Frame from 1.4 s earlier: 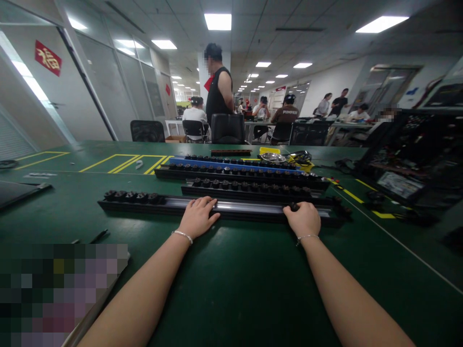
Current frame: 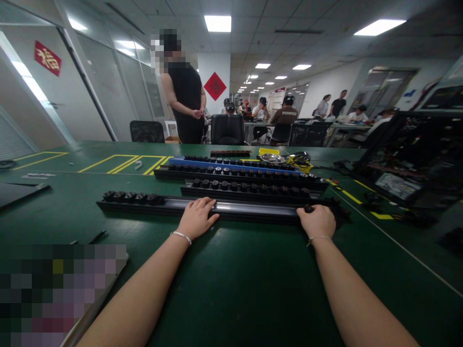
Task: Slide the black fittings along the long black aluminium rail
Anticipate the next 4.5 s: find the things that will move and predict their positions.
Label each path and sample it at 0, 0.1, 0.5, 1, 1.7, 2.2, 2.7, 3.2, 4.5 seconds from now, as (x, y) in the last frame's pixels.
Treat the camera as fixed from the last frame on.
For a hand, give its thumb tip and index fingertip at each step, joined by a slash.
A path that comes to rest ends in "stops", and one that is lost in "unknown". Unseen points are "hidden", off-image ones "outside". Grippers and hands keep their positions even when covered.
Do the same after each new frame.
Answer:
black plastic fitting: (309, 208) (309, 208) (312, 209) (315, 209) (321, 210) (324, 211) (327, 211) (331, 211) (342, 212)
right hand: (301, 209)/(307, 210) (301, 209)/(308, 210) (303, 209)/(311, 210) (307, 209)/(314, 210) (311, 210)/(319, 211) (315, 210)/(323, 211) (317, 210)/(326, 211) (321, 210)/(327, 211) (330, 210)/(338, 212)

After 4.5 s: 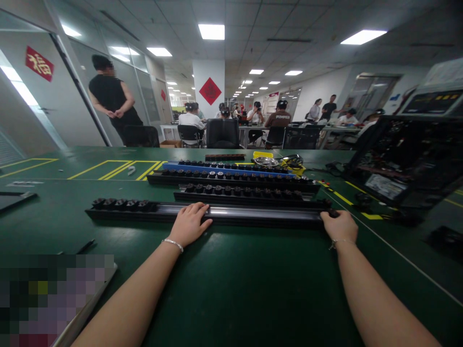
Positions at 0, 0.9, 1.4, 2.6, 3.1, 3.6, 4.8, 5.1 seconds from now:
black plastic fitting: (333, 214) (337, 214) (346, 216) (361, 217) (361, 215) (359, 211) hidden hidden
right hand: (322, 212)/(330, 213) (326, 212)/(335, 214) (336, 214)/(344, 216) (350, 216)/(369, 221) (352, 215)/(359, 215) (352, 213)/(361, 210) (296, 214)/(293, 217) (294, 215)/(292, 217)

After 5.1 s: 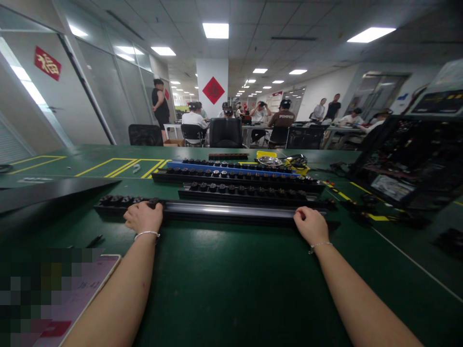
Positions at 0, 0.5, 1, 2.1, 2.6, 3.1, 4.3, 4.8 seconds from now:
black plastic fitting: (152, 203) (154, 204) (159, 204) (169, 203) (172, 205) (176, 204) (182, 205) (185, 205)
left hand: (159, 204)/(149, 204) (162, 203)/(152, 204) (165, 204)/(156, 204) (174, 205)/(165, 204) (176, 205)/(168, 204) (180, 205)/(172, 205) (187, 206)/(180, 207) (190, 206)/(183, 208)

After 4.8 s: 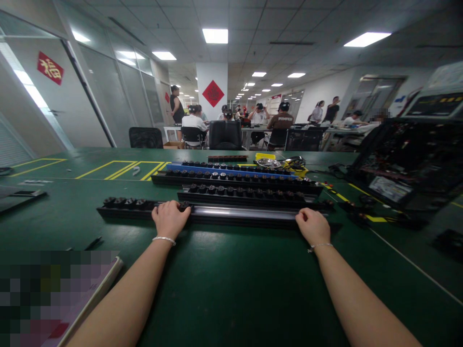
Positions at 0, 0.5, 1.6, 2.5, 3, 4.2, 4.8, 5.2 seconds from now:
black plastic fitting: (184, 206) (187, 207) (193, 207) (199, 207) (203, 207) (208, 207) (211, 208) (213, 208)
left hand: (188, 208)/(181, 210) (192, 208)/(185, 210) (196, 209)/(190, 210) (200, 212)/(195, 209) (202, 214)/(198, 209) (204, 217)/(204, 211) (206, 218)/(207, 210) (208, 219)/(209, 210)
right hand: (301, 215)/(299, 218) (301, 215)/(299, 218) (301, 215)/(298, 218) (301, 215)/(298, 218) (301, 215)/(298, 218) (298, 214)/(294, 215) (297, 213)/(293, 215) (290, 213)/(287, 215)

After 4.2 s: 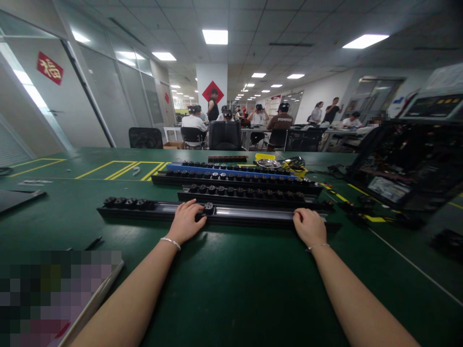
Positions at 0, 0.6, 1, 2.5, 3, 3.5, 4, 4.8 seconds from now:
black plastic fitting: (208, 207) (211, 208) (213, 208) (222, 208) (224, 208) (226, 209) stops
left hand: (204, 217)/(204, 211) (206, 218)/(207, 210) (208, 219)/(209, 210) (213, 225)/(216, 210) stops
right hand: (297, 214)/(294, 216) (296, 213)/(293, 216) (290, 213)/(287, 215) (226, 214)/(229, 206) (225, 212)/(227, 204) (224, 212)/(226, 205) (227, 212)/(228, 205) (227, 211)/(232, 210)

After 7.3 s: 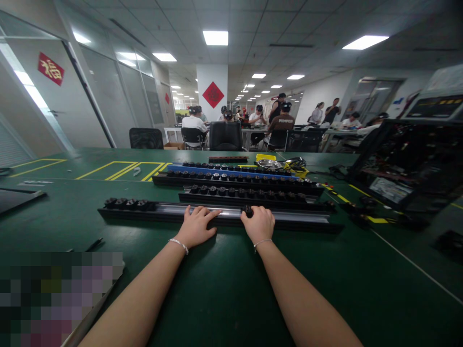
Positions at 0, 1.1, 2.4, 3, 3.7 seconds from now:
black plastic fitting: (248, 211) (257, 212) (264, 212) (268, 212) (270, 213)
right hand: (245, 212)/(249, 213) (254, 213)/(257, 213) (261, 213)/(264, 214) (264, 213)/(267, 214) (266, 214)/(268, 215)

